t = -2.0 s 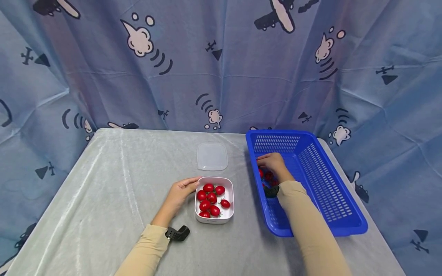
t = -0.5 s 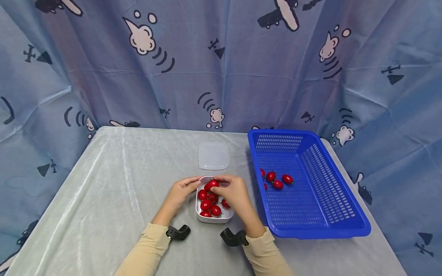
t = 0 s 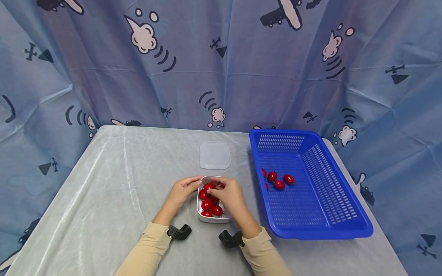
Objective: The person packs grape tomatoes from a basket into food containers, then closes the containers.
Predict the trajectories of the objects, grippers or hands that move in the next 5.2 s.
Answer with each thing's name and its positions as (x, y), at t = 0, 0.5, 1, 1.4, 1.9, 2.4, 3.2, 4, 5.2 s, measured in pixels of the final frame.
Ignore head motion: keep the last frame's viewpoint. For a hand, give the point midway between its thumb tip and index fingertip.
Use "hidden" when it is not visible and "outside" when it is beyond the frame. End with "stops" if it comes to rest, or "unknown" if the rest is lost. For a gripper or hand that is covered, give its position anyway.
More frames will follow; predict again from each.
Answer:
red grape tomato: (289, 179) (289, 179) (289, 179) (290, 180) (291, 178) (256, 171) (218, 197) (215, 203) (217, 209)
right hand: (217, 184) (257, 159) (289, 161) (295, 172) (295, 170) (262, 168) (224, 196) (221, 202) (233, 194)

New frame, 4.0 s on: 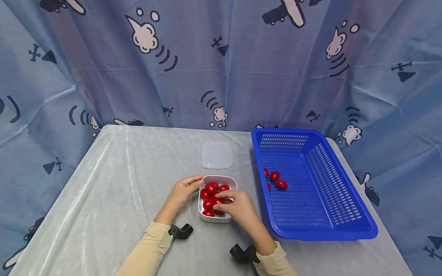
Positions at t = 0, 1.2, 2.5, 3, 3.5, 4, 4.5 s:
red grape tomato: (282, 185) (282, 185) (282, 185) (281, 184) (280, 183) (272, 166) (248, 167)
right hand: (222, 202) (234, 194) (290, 174) (288, 181) (285, 182) (279, 165) (256, 167)

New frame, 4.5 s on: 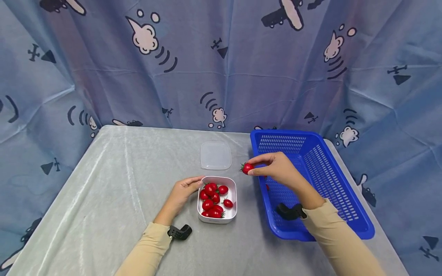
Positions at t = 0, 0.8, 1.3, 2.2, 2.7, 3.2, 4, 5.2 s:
red grape tomato: (247, 168) (222, 184) (225, 196) (229, 197) stops
red grape tomato: (275, 175) (275, 175) (275, 175) (275, 175) (275, 175) (275, 175) (277, 162) (237, 171)
right hand: (255, 168) (229, 182) (229, 190) (285, 152) (286, 162) (284, 168) (284, 158) (245, 168)

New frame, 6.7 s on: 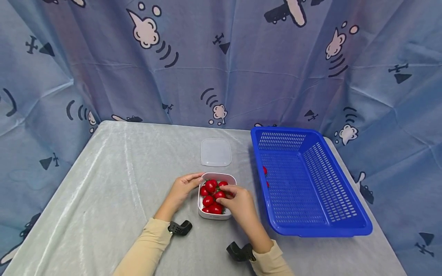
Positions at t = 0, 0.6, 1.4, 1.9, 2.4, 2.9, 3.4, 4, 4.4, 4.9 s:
red grape tomato: (264, 170) (264, 170) (264, 170) (264, 170) (265, 168) (266, 153) (233, 165) (223, 179) (221, 184) (221, 184)
right hand: (225, 194) (259, 170) (278, 155) (272, 165) (272, 165) (273, 149) (241, 163) (229, 178) (227, 183) (260, 159)

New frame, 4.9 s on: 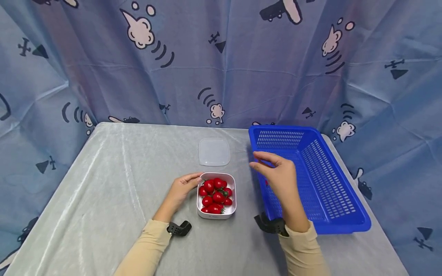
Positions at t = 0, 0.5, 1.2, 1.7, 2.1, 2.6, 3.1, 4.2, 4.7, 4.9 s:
red grape tomato: (267, 182) (267, 182) (267, 182) (267, 181) (270, 167) (239, 165) (213, 185) (218, 184) stops
left hand: (210, 177) (210, 177) (210, 177) (210, 177) (210, 177) (210, 177) (210, 176) (206, 160) (206, 150) (206, 151)
right hand: (258, 158) (276, 156) (271, 175) (269, 179) (274, 165) (246, 163) (220, 182) (235, 142) (241, 151) (240, 152)

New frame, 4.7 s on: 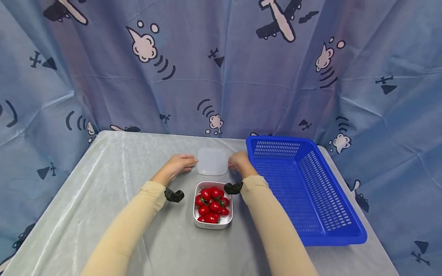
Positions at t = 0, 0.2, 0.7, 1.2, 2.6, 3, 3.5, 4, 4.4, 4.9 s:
translucent square plastic lid: (213, 162) (212, 162) (205, 161) (204, 154) (209, 172) (209, 172) (211, 188) (213, 199) stops
left hand: (204, 159) (204, 159) (196, 158) (195, 154) (199, 171) (198, 170) (201, 184) (204, 195) (205, 198) (207, 189)
right hand: (239, 161) (238, 162) (228, 160) (227, 158) (236, 174) (236, 175) (238, 185) (239, 192) (240, 197) (236, 189)

